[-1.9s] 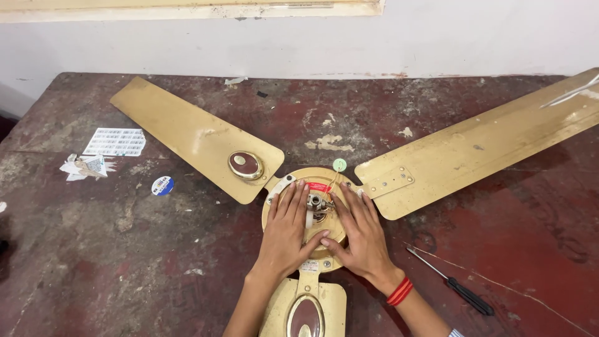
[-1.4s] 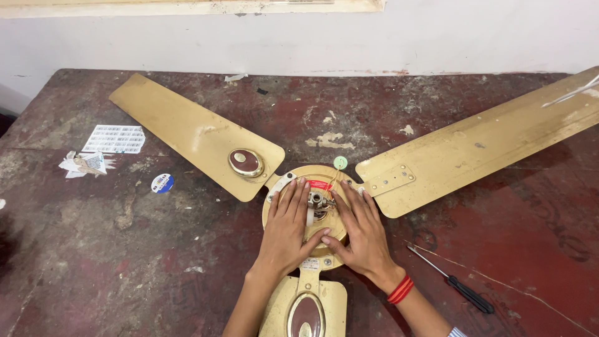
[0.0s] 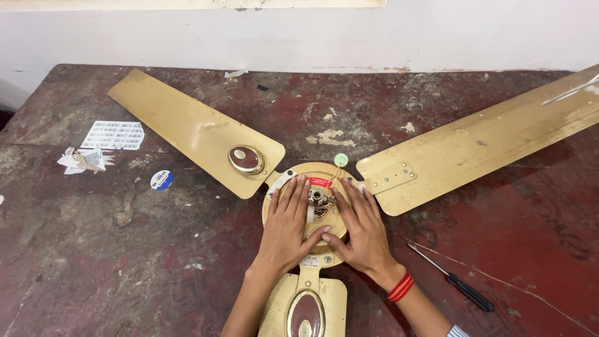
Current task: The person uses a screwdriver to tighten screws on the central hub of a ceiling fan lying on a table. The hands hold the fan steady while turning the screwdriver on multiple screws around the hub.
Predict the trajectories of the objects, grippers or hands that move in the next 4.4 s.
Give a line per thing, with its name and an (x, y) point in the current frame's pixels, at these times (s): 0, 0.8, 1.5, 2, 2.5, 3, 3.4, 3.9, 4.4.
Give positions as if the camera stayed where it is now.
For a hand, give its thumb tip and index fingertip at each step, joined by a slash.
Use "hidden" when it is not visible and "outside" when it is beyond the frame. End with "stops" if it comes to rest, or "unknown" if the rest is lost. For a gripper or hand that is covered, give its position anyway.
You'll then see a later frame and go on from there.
right hand: (323, 236)/(337, 187) (323, 236)/(337, 188) (321, 235)/(336, 188) (320, 234)/(336, 187) (320, 233)/(335, 187) (317, 233)/(334, 192) (351, 279)/(356, 250) (360, 302)/(362, 276) (366, 316)/(367, 292)

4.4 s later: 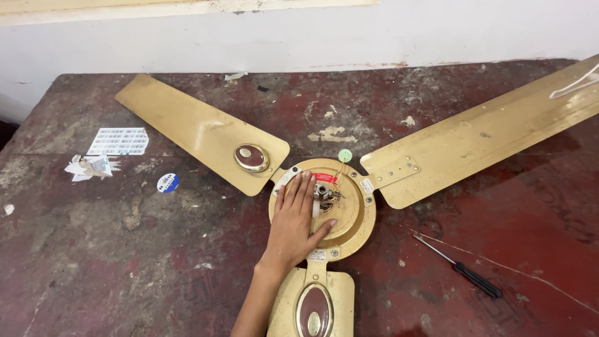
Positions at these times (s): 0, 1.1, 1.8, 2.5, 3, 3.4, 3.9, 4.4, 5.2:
black-handled screwdriver: (459, 267) (455, 263) (388, 171) (386, 191) (378, 221) (374, 216) (370, 215) (369, 212) (351, 228)
left hand: (335, 219)/(310, 176) (336, 220)/(312, 176) (319, 215)/(314, 182) (288, 214)/(292, 189) (299, 231)/(299, 192) (288, 218)/(296, 192) stops
right hand: (381, 306)/(381, 282) (456, 271)/(470, 261) (401, 179)/(397, 169) (403, 178)/(413, 146) (389, 207)/(383, 172) (389, 204)/(389, 170) (385, 204)/(389, 169) (386, 200)/(389, 166) (350, 229)/(361, 195)

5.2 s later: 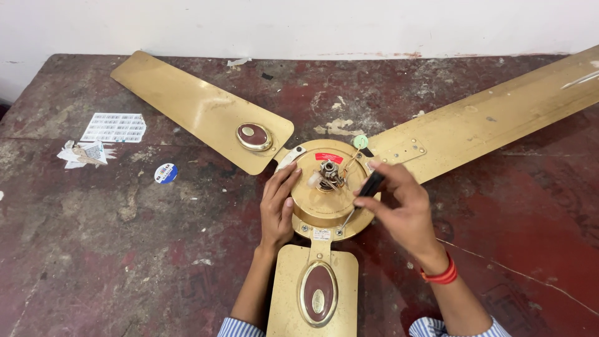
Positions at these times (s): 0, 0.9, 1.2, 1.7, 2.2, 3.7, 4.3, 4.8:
black-handled screwdriver: (360, 199) (368, 214) (367, 222) (370, 217) (363, 221) (365, 215) (353, 218) (357, 219)
left hand: (292, 196)/(298, 171) (294, 196)/(299, 171) (277, 192)/(264, 189) (286, 182)/(280, 164) (281, 186)/(280, 167) stops
right hand: (357, 204)/(371, 167) (405, 194)/(388, 201) (403, 211)/(387, 215) (413, 199)/(396, 203) (399, 203)/(384, 208) (409, 179)/(396, 202) (365, 199)/(363, 197) (358, 226)/(358, 209)

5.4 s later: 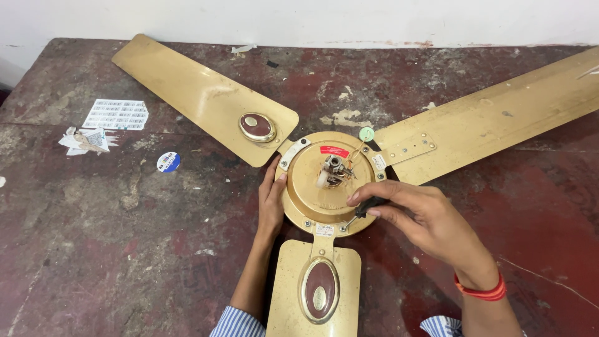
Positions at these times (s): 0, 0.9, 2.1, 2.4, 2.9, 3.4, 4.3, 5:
black-handled screwdriver: (361, 212) (386, 239) (375, 247) (370, 255) (381, 239) (379, 229) (385, 218) (374, 224)
right hand: (370, 211)/(358, 192) (385, 243)/(404, 240) (396, 270)/(386, 254) (392, 273)/(380, 251) (381, 246)/(391, 239) (386, 243)/(384, 220) (394, 222)/(400, 200) (381, 232)/(386, 214)

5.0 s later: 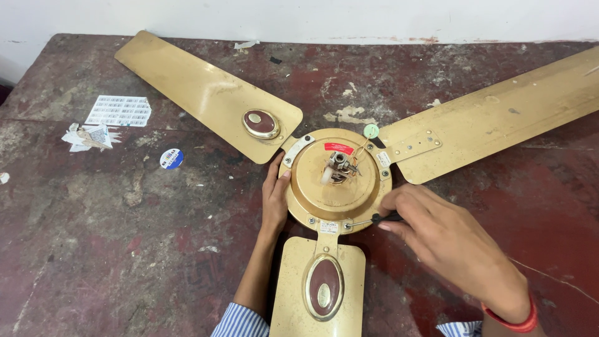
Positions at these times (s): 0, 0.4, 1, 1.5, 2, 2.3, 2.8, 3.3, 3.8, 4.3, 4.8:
black-handled screwdriver: (377, 219) (374, 216) (371, 216) (361, 217) (370, 213) (379, 214) (379, 211) (366, 217) (367, 208) (364, 221) (374, 221)
left hand: (287, 172)/(286, 153) (287, 172)/(285, 153) (286, 172)/(283, 153) (285, 174)/(285, 154) (285, 161)/(289, 153) (282, 160)/(286, 150) (289, 160)/(292, 147) stops
right hand: (385, 227)/(390, 208) (390, 202)/(386, 196) (402, 202)/(390, 209) (379, 209)/(374, 222) (401, 194)/(394, 196) (423, 200)/(403, 199) (431, 186)/(411, 196) (393, 209)/(386, 203) (400, 192)/(381, 187) (399, 213)/(374, 220) (410, 205)/(400, 225)

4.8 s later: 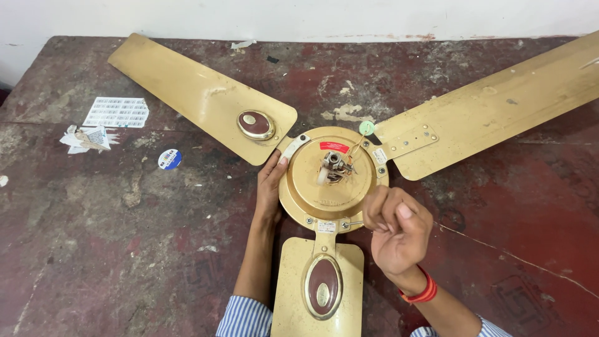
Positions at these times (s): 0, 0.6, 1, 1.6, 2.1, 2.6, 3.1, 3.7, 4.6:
black-handled screwdriver: (369, 221) (374, 207) (357, 214) (361, 214) (370, 206) (369, 202) (367, 207) (362, 211) (367, 219)
right hand: (404, 206)/(395, 226) (416, 170)/(405, 187) (369, 204)/(366, 197) (382, 210)/(377, 188) (394, 201)/(381, 183) (380, 199)/(381, 177) (379, 207)/(377, 184) (372, 212)/(371, 186) (387, 221)/(374, 201)

